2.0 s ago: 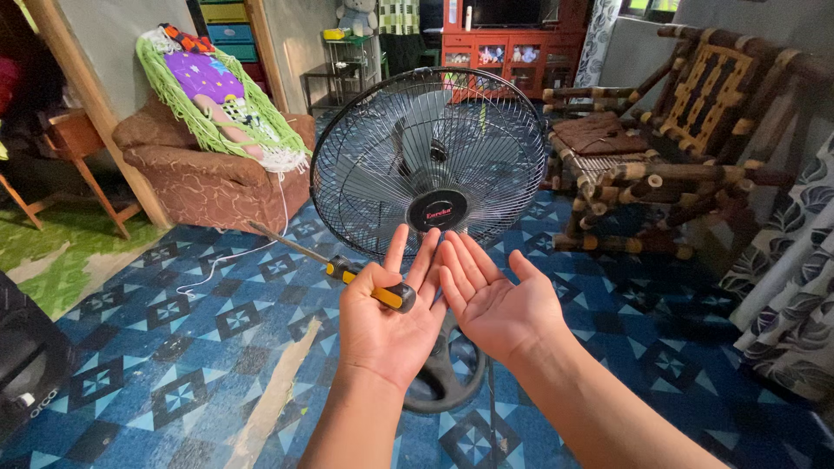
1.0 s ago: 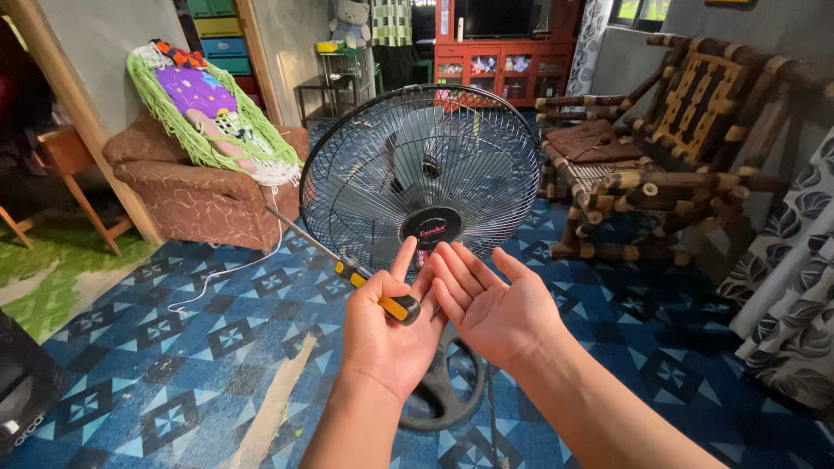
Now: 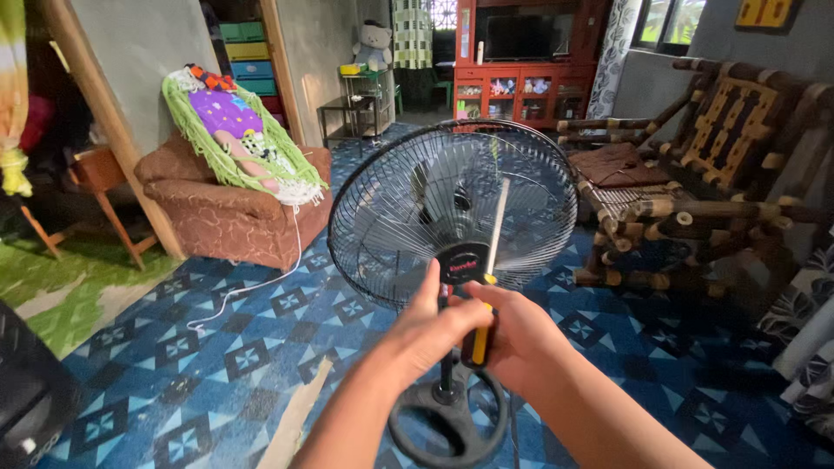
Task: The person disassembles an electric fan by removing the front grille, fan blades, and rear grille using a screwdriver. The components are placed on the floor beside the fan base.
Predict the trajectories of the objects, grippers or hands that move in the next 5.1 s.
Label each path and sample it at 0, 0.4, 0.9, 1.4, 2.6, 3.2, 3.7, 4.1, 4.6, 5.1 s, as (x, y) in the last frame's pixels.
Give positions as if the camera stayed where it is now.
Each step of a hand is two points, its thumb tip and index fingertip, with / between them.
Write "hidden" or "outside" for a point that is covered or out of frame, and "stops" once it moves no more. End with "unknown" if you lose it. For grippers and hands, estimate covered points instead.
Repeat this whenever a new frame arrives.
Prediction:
screwdriver with yellow and black handle: (489, 276) (474, 278) (493, 230) (528, 148) (411, 154) (410, 148) (417, 150) (418, 150) stops
left hand: (482, 312)/(424, 272) (360, 198)/(359, 180) (403, 151)/(406, 144) (458, 121)/(459, 119) (441, 165)/(437, 170) (437, 161)/(437, 164) (432, 168)/(440, 172) (431, 176)/(438, 178) (432, 181)/(438, 182) (435, 185)/(440, 183)
right hand: (476, 285)/(457, 295) (463, 283)/(450, 283) (474, 228)/(468, 234) (504, 160)/(507, 175) (461, 168)/(464, 162) (479, 166)/(480, 157) (469, 177)/(469, 167) (458, 172)/(466, 176) (462, 177)/(474, 183) (456, 158)/(462, 175)

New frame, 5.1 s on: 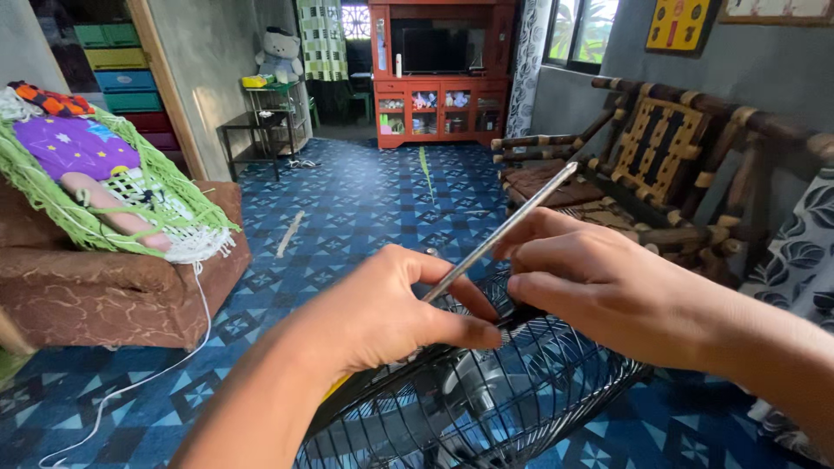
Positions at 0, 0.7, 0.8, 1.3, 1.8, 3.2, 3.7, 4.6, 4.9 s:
screwdriver with yellow and black handle: (447, 281) (455, 226) (510, 225) (704, 197) (669, 254) (644, 273) (652, 280) (703, 299) (728, 244)
left hand: (495, 350)/(487, 326) (479, 178)/(511, 221) (501, 170)/(541, 215) (555, 233)/(523, 207) (598, 394)/(492, 280) (407, 222)/(394, 246) (654, 282)/(615, 260) (651, 280)/(617, 264) (733, 176)/(732, 165)
right hand: (509, 278)/(502, 289) (559, 214)/(524, 221) (522, 257)/(483, 236) (715, 190)/(702, 217) (687, 227)/(726, 245) (616, 278)/(615, 295) (623, 276)/(618, 295) (684, 291)/(666, 309) (705, 236)/(678, 260)

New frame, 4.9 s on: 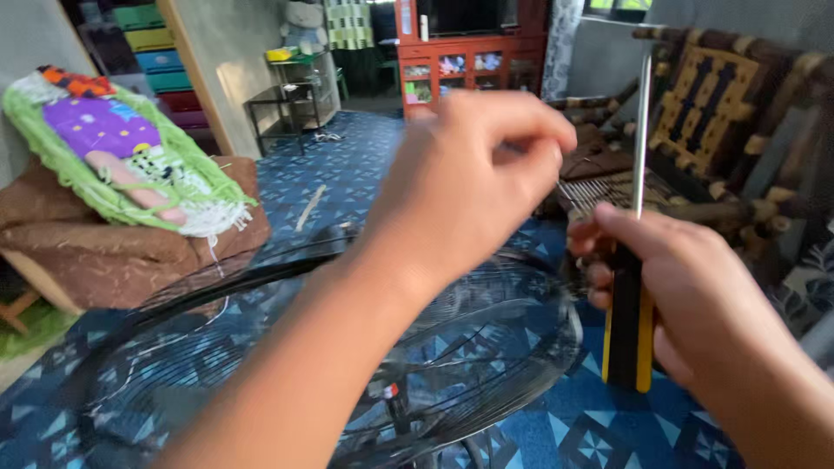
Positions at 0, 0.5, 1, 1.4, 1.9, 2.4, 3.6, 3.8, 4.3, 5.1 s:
screwdriver with yellow and black handle: (636, 219) (500, 206) (391, 275) (371, 321) (427, 295) (411, 297) (426, 291) (537, 264) (752, 295) (607, 263)
round black wire front grille: (358, 384) (358, 384) (358, 384) (358, 384) (358, 384) (358, 384) (358, 384) (358, 384) (358, 384) (362, 464)
left hand: (563, 136)/(573, 123) (120, 258)/(139, 236) (282, 396)/(298, 383) (320, 402)/(332, 410) (324, 401)/(333, 401) (324, 396)/(327, 413) (341, 396)/(358, 420) (334, 401)/(355, 411) (313, 413)/(313, 411) (185, 360)/(180, 353)
right hand: (610, 209)/(583, 236) (440, 223)/(457, 231) (353, 308)/(367, 301) (344, 350)/(352, 338) (405, 328)/(408, 299) (384, 328)/(392, 302) (398, 315)/(396, 289) (483, 298)/(482, 268) (666, 305)/(664, 284) (554, 274)/(565, 274)

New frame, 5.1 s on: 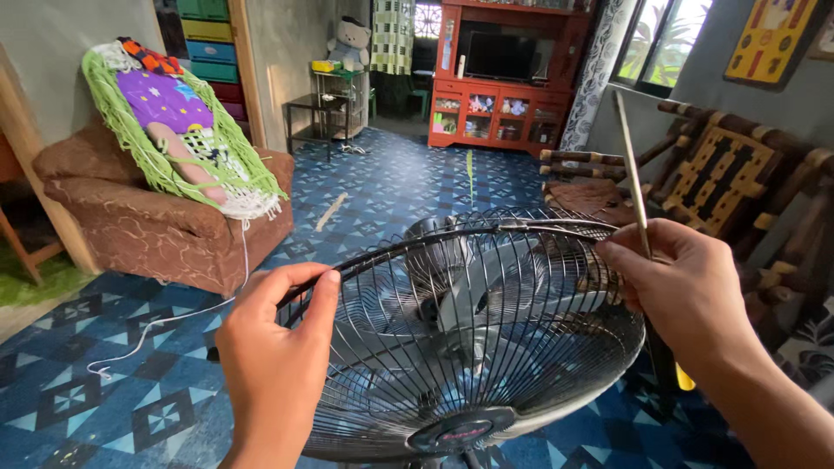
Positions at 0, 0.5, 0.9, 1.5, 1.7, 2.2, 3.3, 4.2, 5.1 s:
screwdriver with yellow and black handle: (645, 241) (631, 226) (654, 185) (603, 236) (555, 255) (491, 324) (469, 429) (503, 461) (527, 357)
round black wire front grille: (463, 365) (462, 379) (458, 345) (435, 404) (404, 416) outside outside outside (447, 426)
black pedestal fan with grey blades: (459, 332) (459, 332) (459, 332) (459, 332) (459, 332) (459, 332) (459, 332) (459, 332) (410, 293)
left hand: (329, 274)/(319, 271) (317, 265)/(312, 268) (311, 209)/(310, 216) (251, 284)/(256, 286) (199, 304)/(206, 294) (172, 438)/(205, 438) outside (304, 261)/(268, 239) (377, 186)/(387, 179)
right hand: (603, 247)/(609, 251) (595, 238)/(600, 237) (609, 194)/(613, 197) (561, 260)/(567, 273) (523, 280)/(527, 291) (463, 364)/(471, 362) (450, 445)/(472, 468) outside (480, 378)/(526, 406)

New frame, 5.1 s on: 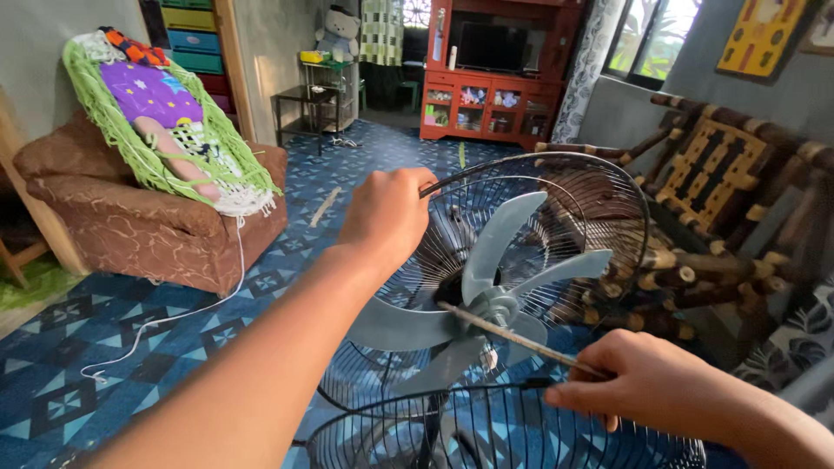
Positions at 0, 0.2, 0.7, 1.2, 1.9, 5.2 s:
screwdriver with yellow and black handle: (593, 370) (576, 339) (502, 307) (428, 309) (375, 295) hidden
round black wire front grille: (502, 440) (474, 417) (368, 373) (287, 372) (226, 273) hidden
black pedestal fan with grey blades: (490, 310) (458, 286) (300, 226) (234, 237) (204, 248) (280, 344)
left hand: (425, 193)/(434, 185) (408, 175)/(408, 175) (281, 127)/(282, 133) (163, 172)/(168, 180) (86, 247)/(87, 253) (255, 349)/(260, 354)
right hand: (546, 393)/(593, 420) (523, 360)/(573, 387) (456, 329)/(501, 357) (396, 328)/(432, 356) (353, 317)/(371, 323) unknown

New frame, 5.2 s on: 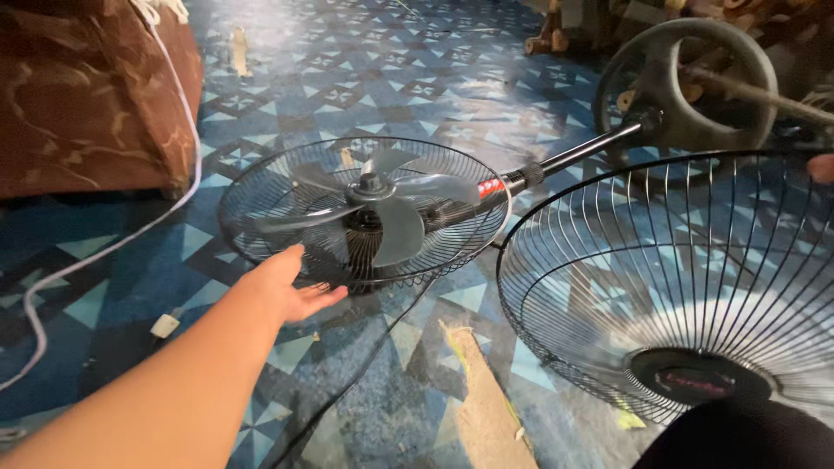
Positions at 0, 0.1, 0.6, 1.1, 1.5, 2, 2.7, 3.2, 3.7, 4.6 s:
screwdriver with yellow and black handle: hidden hidden outside outside outside outside (751, 388) (786, 288) (560, 252) (348, 282)
round black wire front grille: hidden hidden (719, 333) (742, 373) (749, 309) (722, 257) (657, 292) (623, 294) stops
black pedestal fan with grey blades: (391, 206) (392, 202) (394, 204) (405, 210) (402, 217) (407, 221) (398, 226) (401, 219) (392, 224) (375, 237)
left hand: (296, 254)/(303, 265) (306, 253)/(311, 256) (305, 264)/(317, 271) (315, 235)/(331, 239) (328, 269)/(341, 271) (328, 310)/(337, 305) (324, 301)/(334, 296) (328, 309)/(336, 305) (321, 352)/(323, 349) (288, 264)/(280, 264)

